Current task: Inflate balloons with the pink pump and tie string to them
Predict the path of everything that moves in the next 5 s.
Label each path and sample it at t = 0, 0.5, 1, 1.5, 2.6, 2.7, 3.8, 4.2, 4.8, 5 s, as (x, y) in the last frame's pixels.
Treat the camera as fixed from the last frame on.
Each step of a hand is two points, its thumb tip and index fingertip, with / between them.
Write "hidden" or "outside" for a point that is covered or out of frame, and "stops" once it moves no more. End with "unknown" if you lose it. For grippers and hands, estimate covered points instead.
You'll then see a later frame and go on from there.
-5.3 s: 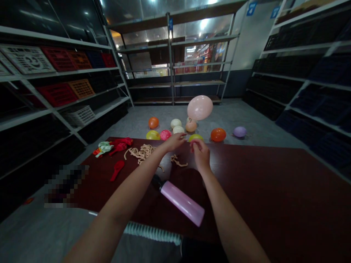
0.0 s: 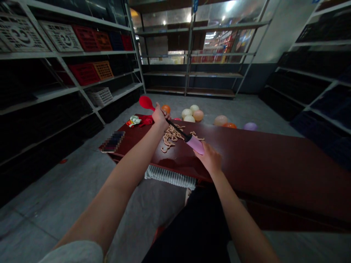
red balloon: (146, 102) (170, 111) (149, 117) (139, 102) hidden hidden (155, 122) (150, 121) (141, 113) (137, 110)
pink balloon pump: (194, 143) (201, 142) (192, 146) (196, 144) (191, 146) stops
left hand: (156, 100)/(161, 112) (181, 111)/(185, 122) (164, 116)/(166, 124) (150, 98)/(158, 110) unknown

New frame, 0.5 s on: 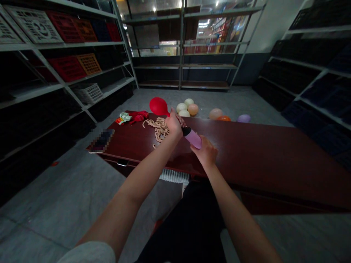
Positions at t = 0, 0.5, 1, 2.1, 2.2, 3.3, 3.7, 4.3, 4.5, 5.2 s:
red balloon: (159, 107) (137, 114) (124, 97) hidden hidden (144, 119) (139, 118) (127, 110) (123, 106) (141, 123)
pink balloon pump: (192, 137) (184, 142) (187, 140) (183, 142) (183, 141) (186, 141) (183, 143) (183, 143) (185, 142) (182, 143)
left hand: (170, 106)/(175, 118) (153, 112)/(156, 120) (136, 92)/(145, 106) unknown
right hand: (193, 144)/(197, 137) (187, 146)/(190, 139) (190, 144)/(194, 137) (186, 147)/(189, 140) (186, 146)/(190, 140) (190, 147)/(193, 141) (186, 148)/(189, 141) (187, 147)/(190, 141) (188, 146)/(191, 141) (186, 148)/(189, 141)

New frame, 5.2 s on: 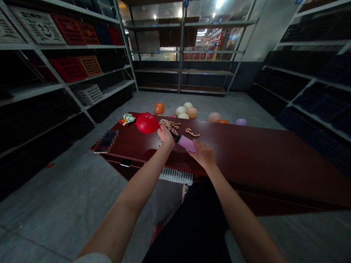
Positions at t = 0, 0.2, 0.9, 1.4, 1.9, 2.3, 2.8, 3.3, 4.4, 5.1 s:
red balloon: (147, 123) (137, 118) (135, 111) (147, 121) (118, 114) (134, 104) (147, 120) hidden (155, 104) (117, 83)
left hand: (160, 121)/(165, 128) (150, 116)/(154, 122) (145, 108)/(154, 117) (162, 119)/(169, 127) (134, 107)/(141, 117) (149, 102)/(158, 111) (162, 117)/(168, 125) unknown

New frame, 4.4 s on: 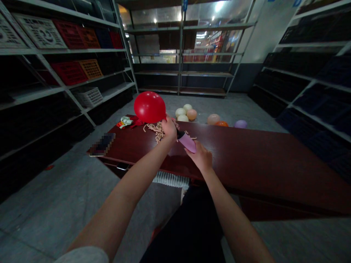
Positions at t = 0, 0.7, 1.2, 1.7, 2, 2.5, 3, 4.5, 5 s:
red balloon: (150, 107) (111, 88) (154, 86) (144, 111) (122, 103) (124, 90) (149, 111) (147, 106) (131, 116)
left hand: (165, 111)/(171, 121) (135, 95)/(144, 105) (174, 98)/(178, 111) (163, 115)/(167, 122) (144, 110)/(148, 115) (148, 91)/(156, 100) (171, 112)/(176, 122) (167, 114)/(171, 123) (150, 121)/(153, 127)

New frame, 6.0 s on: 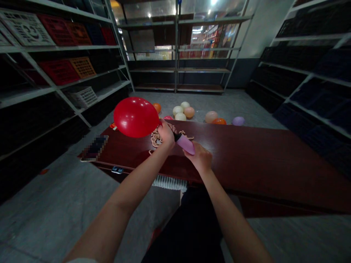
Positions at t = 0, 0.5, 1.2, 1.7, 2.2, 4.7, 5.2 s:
red balloon: (136, 117) (112, 118) (117, 109) (132, 119) (100, 110) (148, 111) (136, 115)
pink balloon pump: (185, 144) (180, 147) (185, 146) (182, 145) (180, 147) (197, 145) (190, 147)
left hand: (162, 117)/(167, 126) (140, 115)/(143, 122) (145, 112)/(152, 121) (157, 118)/(163, 127) (131, 113)/(134, 119) (172, 119)/(176, 127) unknown
right hand: (186, 149)/(191, 143) (182, 152)/(187, 145) (186, 150)/(191, 143) (186, 150)/(189, 142) (185, 152)/(186, 146) (200, 150)/(203, 145) (193, 151)/(198, 149)

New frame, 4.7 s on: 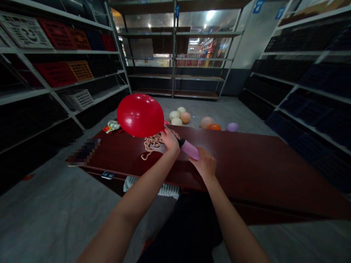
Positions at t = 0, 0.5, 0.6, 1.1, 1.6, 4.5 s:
red balloon: (140, 115) (129, 118) (126, 119) (100, 109) (132, 111) (96, 106)
pink balloon pump: (189, 150) (183, 151) (183, 151) (180, 152) (187, 149) (187, 150)
right hand: (192, 154)/(196, 150) (186, 156)/(191, 154) (185, 157)/(190, 153) (184, 157)/(189, 153) (188, 155)/(193, 153) (188, 156)/(194, 152)

